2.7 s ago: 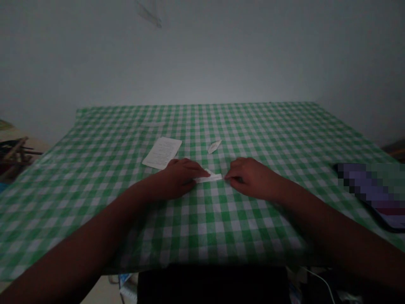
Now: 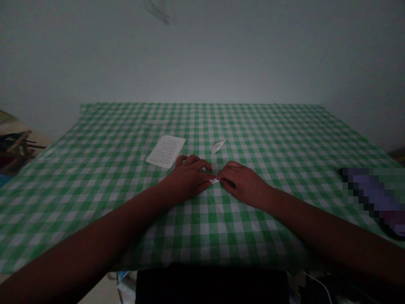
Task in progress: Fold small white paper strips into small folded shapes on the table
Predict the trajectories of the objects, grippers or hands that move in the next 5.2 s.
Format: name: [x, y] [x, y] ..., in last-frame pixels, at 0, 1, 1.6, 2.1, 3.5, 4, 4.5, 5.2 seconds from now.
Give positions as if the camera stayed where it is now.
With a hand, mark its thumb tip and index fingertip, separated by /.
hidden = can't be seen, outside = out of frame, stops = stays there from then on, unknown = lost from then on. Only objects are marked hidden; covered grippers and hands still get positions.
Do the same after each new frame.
small folded white paper: [213, 180] [214, 179] [214, 179] [215, 179] [210, 178] [214, 182] [220, 184] [219, 188]
left hand: [208, 184]/[216, 179] [208, 185]/[220, 179] [207, 187]/[220, 181] [209, 188]/[219, 181] [202, 194]/[221, 185] [205, 198]/[220, 196] [216, 218]/[224, 211] [212, 198]/[210, 198]
right hand: [222, 180]/[218, 184] [232, 189]/[226, 193] [222, 183]/[221, 184] [229, 184]/[229, 187] [216, 176]/[219, 177] [230, 168]/[221, 166] [226, 177]/[213, 170] [230, 179]/[226, 179]

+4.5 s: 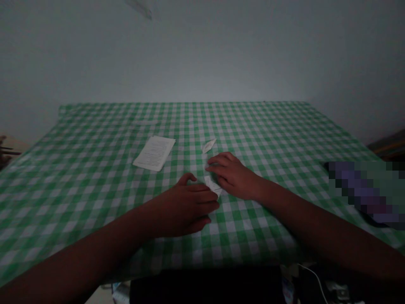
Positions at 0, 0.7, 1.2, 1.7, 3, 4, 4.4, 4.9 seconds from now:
left hand: [208, 220]/[216, 212] [204, 200]/[203, 200] [198, 194]/[207, 193] [197, 194]/[214, 192] [195, 198]/[214, 192] stops
right hand: [218, 178]/[205, 171] [222, 180]/[218, 180] [218, 185]/[219, 185] [216, 182]/[216, 183] [218, 179]/[220, 177] [217, 183]/[220, 182] [218, 184]/[214, 182] [216, 184]/[215, 184]

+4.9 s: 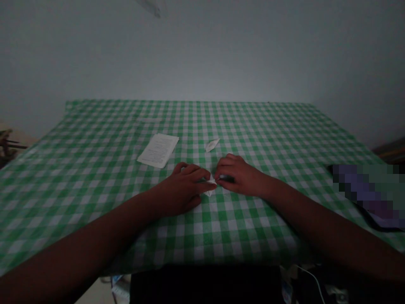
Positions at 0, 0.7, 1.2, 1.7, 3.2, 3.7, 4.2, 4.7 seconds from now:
left hand: [198, 196]/[216, 189] [198, 195]/[217, 184] [198, 195]/[216, 185] [197, 195]/[215, 185] [197, 194]/[215, 188] [197, 195]/[215, 189] [197, 195]/[213, 191] [195, 188]/[205, 180]

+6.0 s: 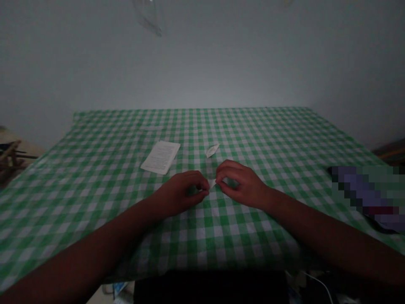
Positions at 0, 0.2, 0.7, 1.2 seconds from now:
left hand: [207, 194]/[209, 192] [208, 195]/[211, 185] [205, 194]/[208, 181] [209, 192]/[208, 176]
right hand: [221, 183]/[219, 187] [220, 186]/[217, 190] [222, 189]/[216, 194] [212, 193]/[213, 173]

